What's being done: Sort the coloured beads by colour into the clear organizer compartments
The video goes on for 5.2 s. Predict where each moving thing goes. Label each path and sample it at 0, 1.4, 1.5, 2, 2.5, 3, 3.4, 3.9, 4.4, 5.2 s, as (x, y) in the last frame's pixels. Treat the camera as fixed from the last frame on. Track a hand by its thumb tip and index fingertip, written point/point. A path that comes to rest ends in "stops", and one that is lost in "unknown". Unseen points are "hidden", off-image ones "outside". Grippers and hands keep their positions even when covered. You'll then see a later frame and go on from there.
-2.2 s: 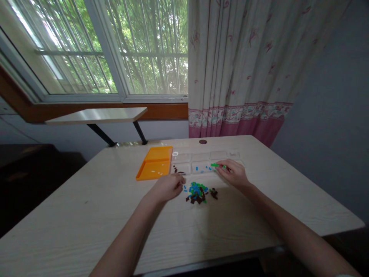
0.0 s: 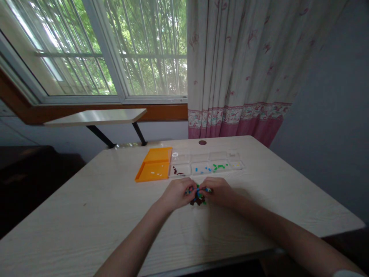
small blue bead: (199, 190) (213, 169) (213, 169) (207, 167) (206, 168) (206, 168) (206, 168) (206, 168) (206, 168) hidden
small blue bead: hidden hidden hidden hidden hidden (198, 186) (201, 183) (214, 166) (213, 166) (207, 165)
left hand: (194, 191)/(196, 191) (183, 190)/(182, 192) (182, 193)/(182, 193) (181, 194)/(182, 194) (192, 185)/(193, 187) (195, 187)/(196, 189) (191, 183)/(193, 183) (188, 186)/(190, 187) (186, 185)/(186, 188) (190, 187)/(189, 188)
right hand: (201, 192)/(201, 191) (215, 171)/(213, 170) (215, 172)/(213, 170) (210, 167)/(208, 166) (202, 187)/(200, 185) (200, 189)/(200, 188) (203, 184)/(202, 184) (216, 169)/(214, 168) (216, 170)/(214, 168) (211, 167)/(210, 166)

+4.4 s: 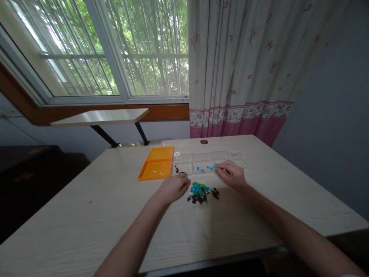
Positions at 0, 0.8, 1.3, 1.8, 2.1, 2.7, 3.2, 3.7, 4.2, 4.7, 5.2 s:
small blue bead: (215, 165) (209, 164) (208, 167) (208, 167) (208, 167) (208, 167) (208, 167) (208, 167) hidden hidden hidden
blue bead: hidden hidden hidden hidden (199, 188) (200, 187) (201, 183) (204, 177) (216, 167) (216, 167) (209, 164)
left hand: (188, 184)/(188, 187) (191, 186)/(191, 187) (192, 185)/(196, 185) (195, 188)/(197, 188) (196, 188)/(196, 190) (198, 188)/(199, 188) (199, 184)/(199, 186) (194, 181)/(195, 183) (187, 186)/(190, 186) (188, 185)/(189, 187) (189, 182)/(190, 184)
right hand: (217, 169)/(215, 168) (213, 166)/(211, 165) (205, 185)/(202, 184) (204, 190)/(199, 188) (203, 190)/(200, 189) (202, 191)/(201, 189) (202, 187)/(203, 184) (207, 180)/(206, 177) (217, 169)/(216, 166) (217, 170)/(216, 166) (212, 166)/(210, 162)

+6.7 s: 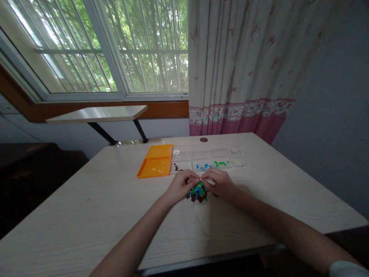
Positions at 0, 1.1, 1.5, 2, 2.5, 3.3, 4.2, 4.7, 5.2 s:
dark brown bead: (199, 178) (199, 179) (186, 168) (188, 168) (174, 163) hidden hidden hidden hidden
green bead: hidden hidden hidden hidden hidden hidden (200, 176) (202, 174) (208, 167)
left hand: (199, 180)/(199, 180) (198, 180)/(200, 181) (186, 169)/(187, 169) (187, 171)/(188, 169) (174, 164)/(173, 164) (197, 181)/(200, 181) (199, 179)/(200, 177) (196, 178)/(198, 176) (190, 181)/(195, 179)
right hand: (203, 181)/(202, 180) (203, 181)/(202, 181) (209, 181)/(207, 181) (206, 186)/(202, 182) (207, 185)/(203, 182) (205, 178)/(202, 177) (202, 179)/(201, 175) (205, 176)/(203, 174) (212, 170)/(210, 167)

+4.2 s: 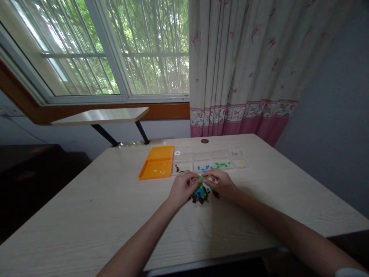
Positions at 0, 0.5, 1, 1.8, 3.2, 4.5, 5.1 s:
green bead: (201, 178) (203, 176) (210, 169) (220, 161) hidden hidden hidden
green bead: hidden hidden hidden hidden (201, 184) (221, 164) hidden
left hand: (200, 181)/(201, 178) (197, 180)/(200, 177) (192, 183)/(196, 181) (192, 183)/(194, 183) (195, 183)/(197, 183) (185, 190)/(184, 191) (202, 185)/(199, 187)
right hand: (204, 180)/(202, 177) (206, 178)/(205, 176) (213, 172)/(211, 169) (223, 163)/(221, 162) (205, 183)/(204, 184) (224, 164)/(222, 163) (207, 183)/(200, 179)

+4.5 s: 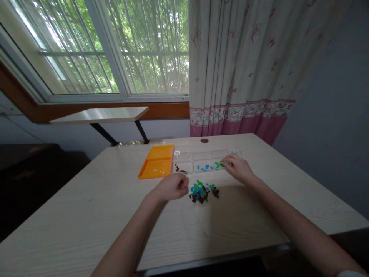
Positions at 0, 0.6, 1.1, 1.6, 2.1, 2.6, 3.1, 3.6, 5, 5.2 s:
dark brown bead: hidden (200, 181) (202, 182) (203, 183) (202, 183) (202, 181) (193, 171) (186, 166) hidden hidden
left hand: (184, 189)/(183, 190) (202, 184)/(199, 186) (202, 183)/(202, 187) (203, 186)/(203, 187) (202, 184)/(202, 185) (199, 182)/(201, 182) (189, 173)/(191, 172) (183, 168)/(184, 166) (200, 185)/(202, 183) (199, 182)/(200, 181)
right hand: (224, 163)/(222, 163) (206, 182)/(200, 178) (205, 185)/(202, 184) (203, 188)/(204, 184) (204, 186)/(203, 183) (204, 185)/(203, 181) (213, 182)/(211, 182) (214, 185)/(214, 186) (204, 180)/(205, 185) (205, 182)/(202, 180)

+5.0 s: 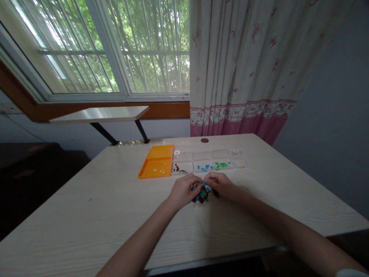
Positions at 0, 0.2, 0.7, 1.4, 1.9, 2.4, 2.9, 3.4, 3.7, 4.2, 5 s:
blue bead: (204, 182) (201, 180) (203, 180) (216, 167) (214, 164) (211, 164) stops
tiny green bead: hidden hidden hidden hidden hidden hidden hidden (200, 178) (201, 179) (202, 180) (220, 162)
left hand: (201, 185)/(203, 183) (199, 182)/(200, 181) (198, 182)/(201, 180) (192, 181)/(198, 180) (192, 181)/(196, 181) (193, 182)/(196, 182) (193, 182)/(196, 183) (198, 178)/(198, 179) (201, 180)/(201, 181) (202, 182)/(200, 182) (191, 180)/(197, 178)
right hand: (205, 180)/(205, 185) (205, 182)/(203, 180) (206, 182)/(203, 180) (217, 169)/(215, 167) (217, 167)/(215, 165) (214, 164)/(212, 162) (207, 179)/(204, 179) (205, 180)/(202, 178) (203, 182)/(201, 180) (204, 182)/(202, 180) (222, 165)/(221, 164)

